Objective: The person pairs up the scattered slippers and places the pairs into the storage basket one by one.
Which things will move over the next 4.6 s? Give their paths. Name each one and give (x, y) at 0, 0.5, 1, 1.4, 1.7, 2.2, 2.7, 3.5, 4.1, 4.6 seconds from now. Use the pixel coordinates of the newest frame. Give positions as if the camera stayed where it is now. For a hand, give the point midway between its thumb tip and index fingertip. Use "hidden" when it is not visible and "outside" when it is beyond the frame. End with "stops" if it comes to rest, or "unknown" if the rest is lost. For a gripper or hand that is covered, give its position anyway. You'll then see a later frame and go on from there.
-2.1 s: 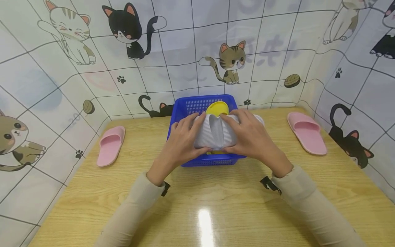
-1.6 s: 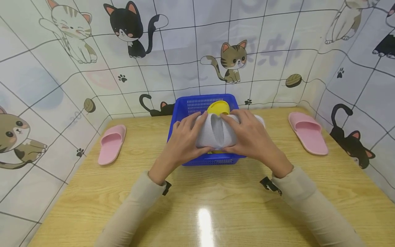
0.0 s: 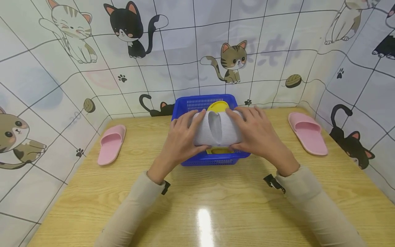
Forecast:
light gray slipper: (205, 129) (204, 128) (204, 128) (204, 128) (204, 128) (203, 128) (198, 124) (195, 103) (197, 99) (191, 115)
light gray slipper: (227, 129) (226, 128) (225, 128) (225, 129) (226, 130) (228, 131) (223, 130) (218, 120) (207, 121) (197, 132)
left hand: (210, 131) (210, 130) (209, 130) (209, 130) (209, 130) (208, 130) (202, 127) (175, 111) (178, 124) (179, 125)
right hand: (231, 130) (229, 130) (227, 131) (227, 127) (229, 120) (226, 117) (219, 119) (219, 108) (211, 110) (201, 120)

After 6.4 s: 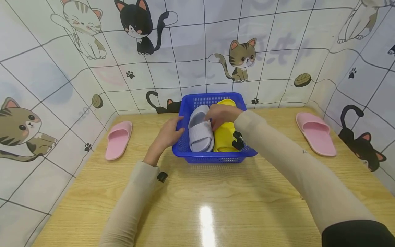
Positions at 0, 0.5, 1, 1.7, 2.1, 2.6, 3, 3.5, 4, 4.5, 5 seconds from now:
right hand: (208, 123) (205, 121) (206, 114) (204, 120) (204, 120) (199, 120) (197, 124) (207, 117) (209, 113) (243, 100) (300, 114)

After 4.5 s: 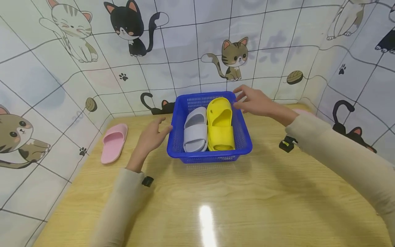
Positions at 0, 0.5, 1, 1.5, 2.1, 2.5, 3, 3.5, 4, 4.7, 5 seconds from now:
pink slipper: (115, 143) (115, 143) (115, 144) (118, 145) (122, 146) (122, 143) (126, 127) (148, 118) (171, 114) (191, 116) (194, 117)
pink slipper: (303, 113) (303, 113) (312, 133) (306, 134) (298, 136) (299, 135) (302, 128) (293, 116) (283, 120) (257, 120) (257, 121)
left hand: (171, 121) (129, 129) (123, 134) (126, 136) (117, 145) (120, 142) (123, 129) (143, 118) (166, 114) (184, 117) (187, 119)
right hand: (237, 99) (292, 112) (298, 116) unknown

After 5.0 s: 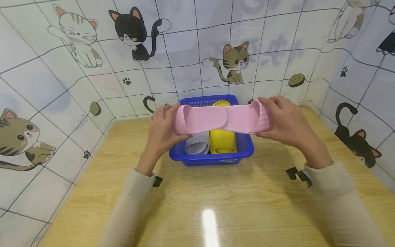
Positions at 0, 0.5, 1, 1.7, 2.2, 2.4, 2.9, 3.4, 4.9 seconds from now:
pink slipper: (194, 119) (194, 122) (196, 121) (197, 122) (199, 122) (200, 122) (201, 124) (203, 124) (203, 127)
pink slipper: (247, 119) (247, 119) (247, 120) (245, 121) (245, 121) (243, 122) (242, 123) (242, 124) (240, 127)
left hand: (188, 121) (188, 122) (189, 122) (191, 123) (190, 124) (190, 124) (191, 124) (193, 125) (197, 128)
right hand: (261, 118) (260, 118) (258, 119) (256, 120) (255, 121) (254, 121) (252, 122) (250, 124) (246, 127)

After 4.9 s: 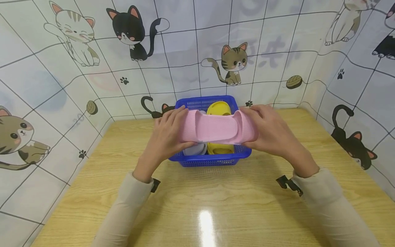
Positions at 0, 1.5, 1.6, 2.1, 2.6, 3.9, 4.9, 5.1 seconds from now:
pink slipper: (238, 128) (236, 129) (236, 129) (233, 130) stops
left hand: (194, 128) (200, 130) (200, 131) (203, 132) (204, 133) (206, 133) stops
right hand: (244, 128) (240, 130) (240, 130) (238, 131) (236, 131) (235, 132) stops

